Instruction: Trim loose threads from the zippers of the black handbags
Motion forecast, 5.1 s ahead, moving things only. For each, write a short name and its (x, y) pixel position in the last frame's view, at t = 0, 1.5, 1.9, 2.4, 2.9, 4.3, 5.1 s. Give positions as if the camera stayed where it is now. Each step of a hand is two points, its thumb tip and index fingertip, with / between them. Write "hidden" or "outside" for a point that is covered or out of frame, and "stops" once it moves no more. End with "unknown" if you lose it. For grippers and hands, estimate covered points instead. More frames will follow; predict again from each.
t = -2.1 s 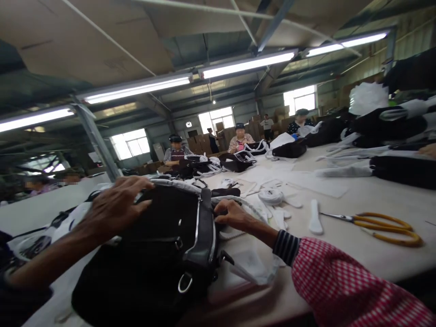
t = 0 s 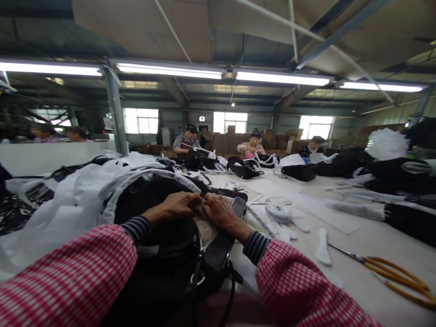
black handbag with white-wrapped handles: (174, 241) (175, 233) (176, 231) (179, 227) (176, 227) (171, 230) (171, 234)
left hand: (190, 214)/(200, 204) (204, 201)/(205, 199) (206, 200)/(205, 203) (205, 202)/(204, 202) (204, 200)/(202, 201) stops
right hand: (206, 207)/(205, 204) (206, 197)/(205, 198) (204, 197)/(204, 196) (206, 200)/(204, 208) (279, 211)/(277, 214) (264, 247)/(260, 248) (259, 227)/(261, 232)

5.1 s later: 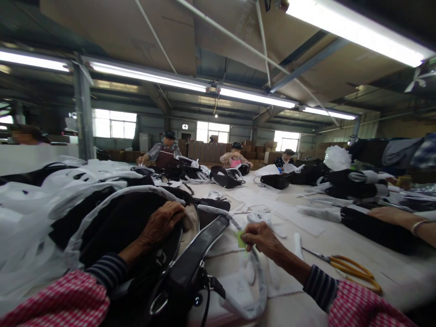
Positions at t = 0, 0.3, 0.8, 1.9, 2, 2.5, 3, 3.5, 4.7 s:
black handbag with white-wrapped handles: (146, 254) (146, 251) (148, 249) (151, 256) (150, 256) (151, 252) (151, 245) (146, 245) (148, 255)
small green sticker: (242, 239) (212, 216) (191, 217) (201, 215) (204, 213) (206, 211) stops
left hand: (184, 212)/(183, 216) (184, 213)/(183, 216) (187, 216)/(186, 222) (179, 221)/(172, 225) (180, 225)/(177, 227) (193, 226)/(193, 222) (184, 219)/(193, 218) (188, 216)/(187, 217) unknown
right hand: (242, 237)/(244, 242) (210, 213)/(214, 217) (194, 215)/(194, 219) (203, 212)/(203, 216) (204, 210)/(204, 214) (208, 207)/(207, 211) stops

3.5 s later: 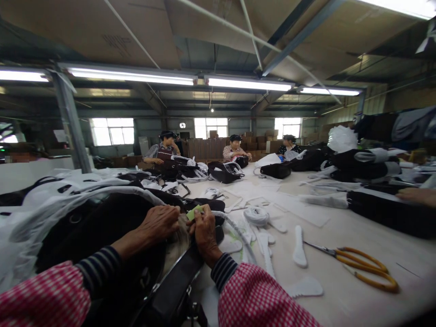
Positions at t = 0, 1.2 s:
black handbag with white-wrapped handles: (126, 259) (126, 271)

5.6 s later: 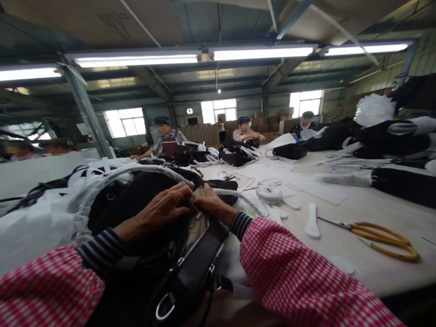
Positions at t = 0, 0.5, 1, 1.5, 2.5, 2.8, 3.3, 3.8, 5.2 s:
black handbag with white-wrapped handles: (157, 236) (163, 238) (165, 241) (167, 237) (171, 233) (163, 231) (163, 232) (165, 229) (171, 227)
left hand: (190, 208)/(192, 204) (194, 214)/(197, 212) (194, 213)/(193, 215) (193, 214)/(195, 213) (203, 196)/(201, 199) (201, 197)/(201, 200) (196, 193)/(195, 192) (196, 196)/(196, 195) (196, 196)/(197, 197)

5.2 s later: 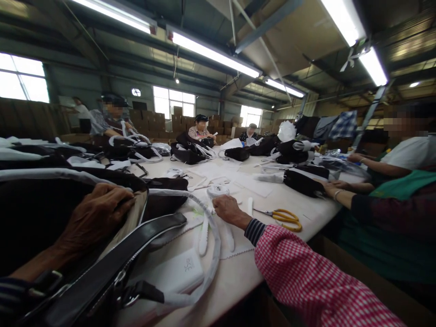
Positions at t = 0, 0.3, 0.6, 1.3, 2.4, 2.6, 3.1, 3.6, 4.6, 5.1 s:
black handbag with white-wrapped handles: (78, 250) (80, 249) (76, 253) (65, 259) (73, 254) (76, 252) (70, 256) (61, 259) (52, 256) (52, 265)
roll of white wrapping strip: (218, 191) (218, 191) (218, 191) (218, 191) (218, 191) (217, 192) (217, 187) (235, 203) (223, 218) (175, 220)
right hand: (219, 208)/(215, 209) (219, 209)/(217, 209) (224, 204)/(223, 205) (222, 207)/(221, 205) (238, 196)/(233, 196) (229, 195)/(222, 191) (225, 194)/(221, 187) (247, 198)/(259, 202) (234, 224)/(238, 225) (166, 194)/(170, 195)

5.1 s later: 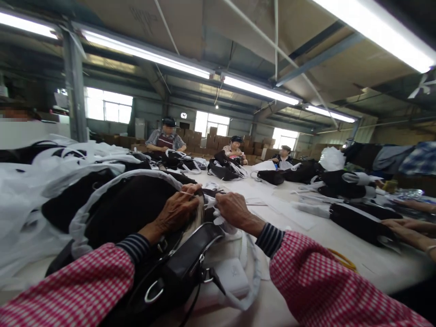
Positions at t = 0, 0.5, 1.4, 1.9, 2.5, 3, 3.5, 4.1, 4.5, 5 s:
left hand: (194, 203)/(199, 205) (197, 205)/(201, 208) (198, 208)/(200, 212) (199, 208)/(199, 214) (198, 207)/(202, 210) (198, 209)/(200, 212) (198, 207)/(200, 210) (199, 205)/(199, 209) (198, 206)/(198, 210) (196, 202)/(196, 205)
right hand: (218, 203)/(220, 204) (215, 202)/(216, 205) (211, 211)/(216, 214) (217, 220)/(217, 218) (224, 214)/(228, 220) (203, 199)/(204, 202) (206, 208)/(205, 212) (209, 213)/(212, 219) (206, 206)/(208, 212) (205, 203)/(204, 206)

